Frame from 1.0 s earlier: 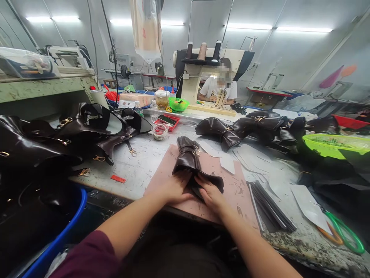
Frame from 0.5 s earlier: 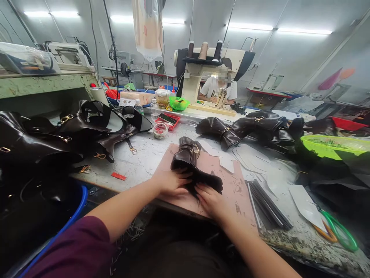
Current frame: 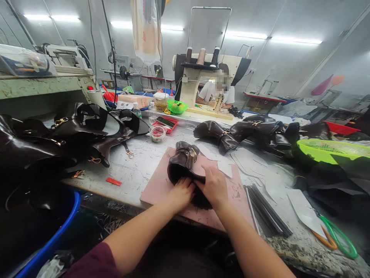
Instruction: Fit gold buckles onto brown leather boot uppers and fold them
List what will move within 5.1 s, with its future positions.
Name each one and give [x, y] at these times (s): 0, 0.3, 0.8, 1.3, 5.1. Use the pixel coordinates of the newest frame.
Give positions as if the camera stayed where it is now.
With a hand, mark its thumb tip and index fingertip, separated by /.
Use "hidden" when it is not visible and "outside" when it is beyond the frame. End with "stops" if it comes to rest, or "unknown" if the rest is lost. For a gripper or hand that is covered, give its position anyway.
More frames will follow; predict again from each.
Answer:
brown leather boot upper: [186, 168] [191, 169] [189, 167] [190, 168] [228, 98]
left hand: [193, 193]/[193, 188] [194, 192]/[194, 193] [194, 195]/[201, 187] [190, 189]/[193, 178] [163, 173]/[167, 173]
right hand: [199, 178]/[202, 172] [204, 171]/[209, 174] [205, 186]/[202, 186] [198, 225]/[189, 210] [243, 106]/[238, 116]

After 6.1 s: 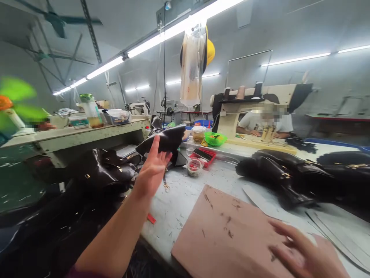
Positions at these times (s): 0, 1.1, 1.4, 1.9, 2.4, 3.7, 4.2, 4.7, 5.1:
brown leather boot upper: [164, 142] [272, 260] [267, 249] [267, 250] [266, 256] [256, 268] [254, 269] [254, 265] [264, 263]
white stiffener piece: [313, 237] [313, 237] [310, 237] [341, 249] outside outside outside outside hidden
right hand: [264, 248]/[263, 220] [288, 261]/[273, 226] [316, 244]/[290, 217] [326, 219]/[310, 197] outside outside/[273, 260] outside/[275, 267] outside/[279, 277] outside/[284, 245]

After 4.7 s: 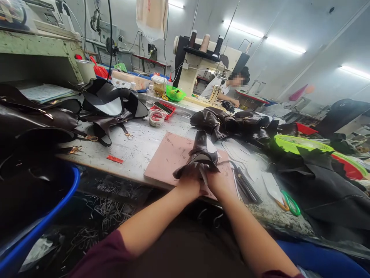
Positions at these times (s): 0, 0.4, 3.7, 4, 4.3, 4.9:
brown leather boot upper: [198, 157] [201, 156] [205, 149] [196, 149] [214, 145] [216, 151]
left hand: [204, 194]/[203, 171] [211, 198]/[210, 172] unknown
right hand: [208, 173]/[203, 169] [212, 169]/[208, 156] [215, 173]/[214, 179] [223, 165]/[221, 158] [222, 170]/[232, 151] [228, 174]/[230, 152]

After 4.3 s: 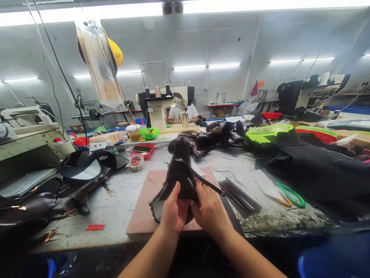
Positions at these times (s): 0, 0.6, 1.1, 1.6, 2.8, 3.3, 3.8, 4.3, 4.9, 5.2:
brown leather boot upper: [178, 179] [182, 184] [180, 187] [179, 189] [173, 196] [179, 198] [182, 203] [195, 198] [181, 213] [180, 222]
left hand: [181, 183]/[185, 180] [184, 188]/[190, 183] [182, 188]/[189, 182] [186, 194]/[195, 187] [182, 193]/[189, 191] [207, 217]/[215, 204] [175, 192]/[170, 196] unknown
right hand: [197, 200]/[194, 178] [203, 202]/[193, 180] [202, 201]/[193, 181] [200, 199]/[184, 181] [195, 207]/[184, 191] [209, 194]/[203, 189] [212, 180]/[206, 184] [210, 156]/[201, 159] [204, 225]/[205, 231] [202, 233]/[199, 231]

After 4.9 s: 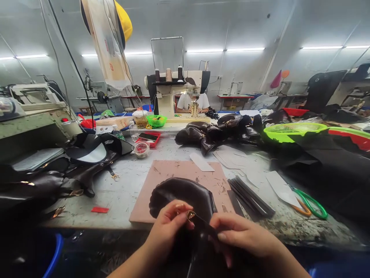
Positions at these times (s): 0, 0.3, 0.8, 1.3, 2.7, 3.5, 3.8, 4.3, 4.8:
brown leather boot upper: [190, 212] [189, 223] [189, 232] [185, 229] [191, 222] [191, 219] [190, 218] [192, 219] [198, 223]
left hand: [190, 214]/[192, 208] [179, 221]/[192, 204] [188, 240]/[198, 215] [211, 264]/[209, 224] [203, 253]/[206, 246] [206, 256]/[206, 251] [205, 257]/[201, 250] [208, 253]/[200, 249] [215, 263]/[211, 261]
right hand: [217, 232]/[215, 236] [213, 240]/[208, 235] [219, 246]/[210, 246] [212, 253]/[202, 240] [214, 227]/[206, 227] [207, 240]/[198, 239] [212, 249]/[199, 234] [227, 271]/[222, 270] outside/[222, 276]

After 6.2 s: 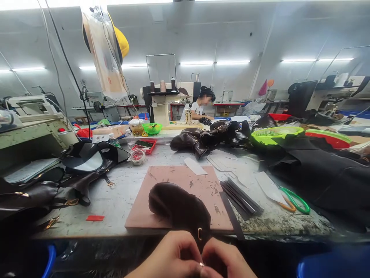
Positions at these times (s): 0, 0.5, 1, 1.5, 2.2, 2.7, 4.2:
brown leather boot upper: [185, 215] [189, 218] [188, 216] [186, 216] [190, 226] [175, 204] [169, 193]
black strip: [231, 212] [231, 212] [231, 212] [231, 212] [231, 212] [235, 219] [183, 219]
left hand: [201, 273]/[197, 267] [200, 242]/[199, 248] [194, 236]/[193, 242] [193, 232]/[189, 240] [185, 204]/[181, 196] [197, 245]/[199, 217] [158, 203]/[159, 208]
right hand: [200, 270]/[204, 269] [206, 248]/[212, 270] [203, 252]/[211, 270] [201, 257]/[211, 276] [210, 247]/[213, 256] [226, 197]/[228, 198] [231, 213]/[232, 227]

